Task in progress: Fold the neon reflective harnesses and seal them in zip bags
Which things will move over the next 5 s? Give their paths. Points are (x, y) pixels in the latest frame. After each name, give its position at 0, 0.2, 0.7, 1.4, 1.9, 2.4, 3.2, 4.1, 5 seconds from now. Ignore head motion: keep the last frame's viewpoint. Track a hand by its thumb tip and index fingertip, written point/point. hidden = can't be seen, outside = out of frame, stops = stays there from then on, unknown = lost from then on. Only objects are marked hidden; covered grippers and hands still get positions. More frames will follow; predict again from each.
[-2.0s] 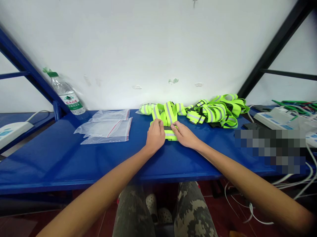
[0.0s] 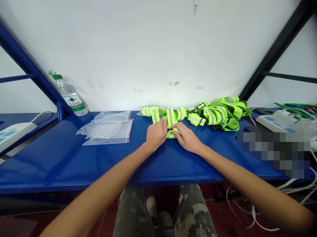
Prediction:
neon reflective harness: (169, 123) (169, 123) (170, 126) (171, 127) (171, 124) (172, 128) (174, 127) (172, 129) (171, 132)
left hand: (166, 121)/(164, 125) (165, 120)/(165, 123) (166, 120)/(165, 122) (165, 123)/(165, 124) (167, 124)/(165, 124) (171, 126)/(170, 127) (169, 124)/(167, 127) (167, 122)/(164, 120) (167, 122)/(167, 119)
right hand: (172, 132)/(170, 128) (172, 129)/(170, 130) (171, 125)/(174, 134) (169, 142)/(168, 133) (174, 131)/(171, 128) (175, 131)/(174, 127) (174, 130)/(175, 127) (175, 124)/(177, 118) (171, 145)/(169, 124)

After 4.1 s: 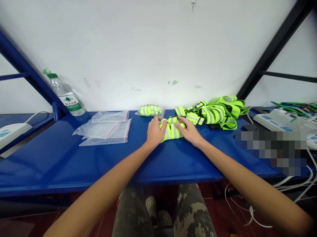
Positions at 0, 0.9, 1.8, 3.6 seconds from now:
neon reflective harness: (171, 129) (170, 132) (172, 127) (163, 118)
left hand: (165, 121)/(163, 120) (166, 122)/(166, 119) (167, 114)/(165, 122) (152, 110)/(159, 111)
right hand: (173, 123)/(175, 117) (170, 145)/(168, 123) (171, 140)/(170, 122) (160, 122)/(162, 122)

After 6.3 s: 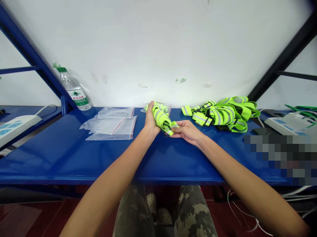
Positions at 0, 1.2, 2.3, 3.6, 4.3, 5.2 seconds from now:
neon reflective harness: (162, 119) (168, 119) (169, 118) (181, 114) (179, 113) (175, 115)
right hand: (170, 130)/(169, 127) (165, 126)/(170, 117) (163, 119)/(166, 114) (184, 105)/(188, 104) (180, 107)/(185, 105) (179, 111)/(178, 108)

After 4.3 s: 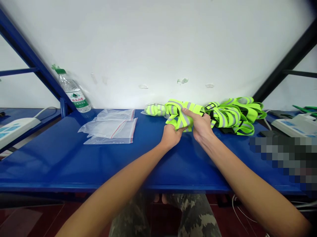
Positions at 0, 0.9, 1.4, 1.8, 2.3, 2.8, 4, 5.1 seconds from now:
neon reflective harness: (181, 115) (177, 117) (187, 111) (183, 114) (176, 119) (177, 118) (161, 122) (176, 118)
clear zip bag: (116, 115) (116, 115) (116, 115) (116, 115) (116, 115) (116, 115) (117, 117) (139, 124)
left hand: (187, 127)/(186, 123) (174, 125)/(173, 120) (170, 118)/(173, 117) (177, 124)/(178, 119) (174, 121)/(175, 117) (168, 118)/(171, 119) (138, 122)/(137, 114) (158, 120)/(159, 123)
right hand: (183, 109)/(187, 107) (181, 113)/(180, 110) (188, 109)/(192, 106) (184, 110)/(188, 108) (178, 116)/(179, 112) (177, 115)/(182, 112) (160, 121)/(164, 117) (178, 115)/(177, 112)

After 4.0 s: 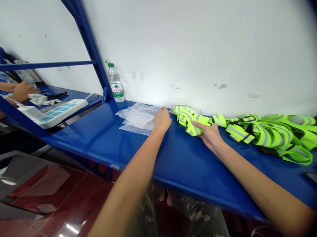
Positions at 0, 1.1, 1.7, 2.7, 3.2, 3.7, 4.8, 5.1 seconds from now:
neon reflective harness: (192, 123) (209, 122) (212, 128) (214, 131) (210, 126) (209, 126) (210, 122) (211, 123)
clear zip bag: (149, 110) (171, 120) (177, 120) (187, 116) (196, 113) (195, 115) stops
left hand: (167, 119)/(166, 111) (189, 120)/(189, 123) (194, 120)/(194, 122) (209, 124)/(206, 127) (209, 127)/(206, 128) (207, 132)/(207, 131) (208, 127)/(206, 128) (202, 130)/(202, 125)
right hand: (192, 122)/(196, 119) (214, 119)/(211, 116) (213, 125)/(212, 123) (207, 126)/(208, 123) (213, 122)/(213, 120) (214, 123)/(217, 120) (209, 126)/(218, 122) (213, 126)/(216, 119)

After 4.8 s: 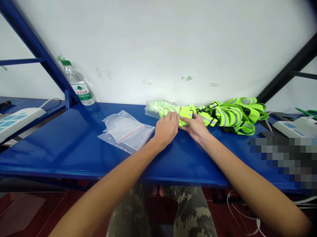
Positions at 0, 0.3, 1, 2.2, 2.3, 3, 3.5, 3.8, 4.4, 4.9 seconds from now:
neon reflective harness: (179, 115) (181, 115) (179, 116) (176, 115) (175, 117) (172, 117) (170, 116) (170, 117) (167, 119) (167, 118)
clear zip bag: (160, 111) (161, 110) (160, 111) (159, 116) (158, 117) (156, 120) stops
left hand: (177, 120)/(177, 121) (173, 123)/(173, 119) (172, 126)/(170, 126) (181, 124)/(180, 124) (181, 125)/(180, 125) (178, 121)/(177, 124) (174, 120)/(174, 119) (174, 122)/(176, 116) (174, 121)/(175, 113) (176, 123)/(178, 115)
right hand: (179, 119)/(186, 113) (182, 118)/(185, 111) (180, 119)/(188, 113) (181, 114)/(187, 114) (181, 116)/(185, 116) (179, 122)/(182, 109) (177, 123)/(179, 111) (176, 124)/(180, 112) (174, 124)/(178, 116) (176, 122)/(182, 120)

